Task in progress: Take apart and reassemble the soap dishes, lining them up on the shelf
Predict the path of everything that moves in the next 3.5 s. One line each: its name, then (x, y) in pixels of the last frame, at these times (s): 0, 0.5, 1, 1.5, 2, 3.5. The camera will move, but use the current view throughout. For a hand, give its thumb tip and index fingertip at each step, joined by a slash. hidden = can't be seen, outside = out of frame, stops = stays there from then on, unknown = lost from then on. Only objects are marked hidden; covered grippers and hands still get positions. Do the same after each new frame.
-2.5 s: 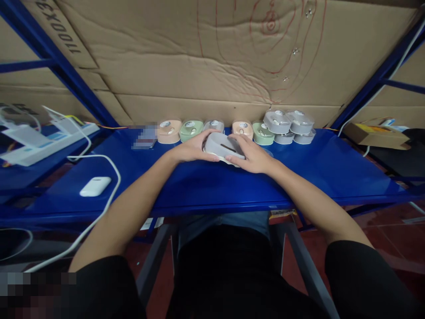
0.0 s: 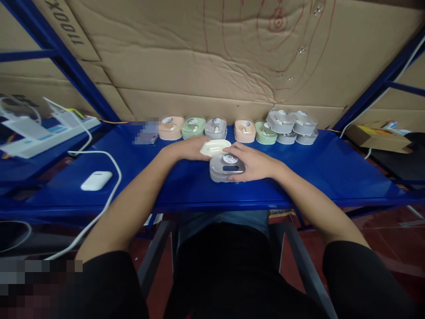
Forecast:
clear gray soap dish lid: (228, 163) (226, 163) (237, 153) (236, 151) (233, 152) (222, 138)
gray soap dish body: (226, 173) (224, 172) (235, 162) (234, 161) (232, 162) (222, 144)
left hand: (214, 161)/(218, 151) (214, 161)/(217, 152) (219, 167)/(223, 140) (229, 172)/(231, 133) (231, 167)/(233, 145) (222, 130)/(215, 125)
right hand: (228, 181)/(220, 152) (226, 182)/(218, 154) (239, 176)/(227, 143) (237, 171)/(228, 140) (237, 173)/(229, 143) (219, 166)/(227, 128)

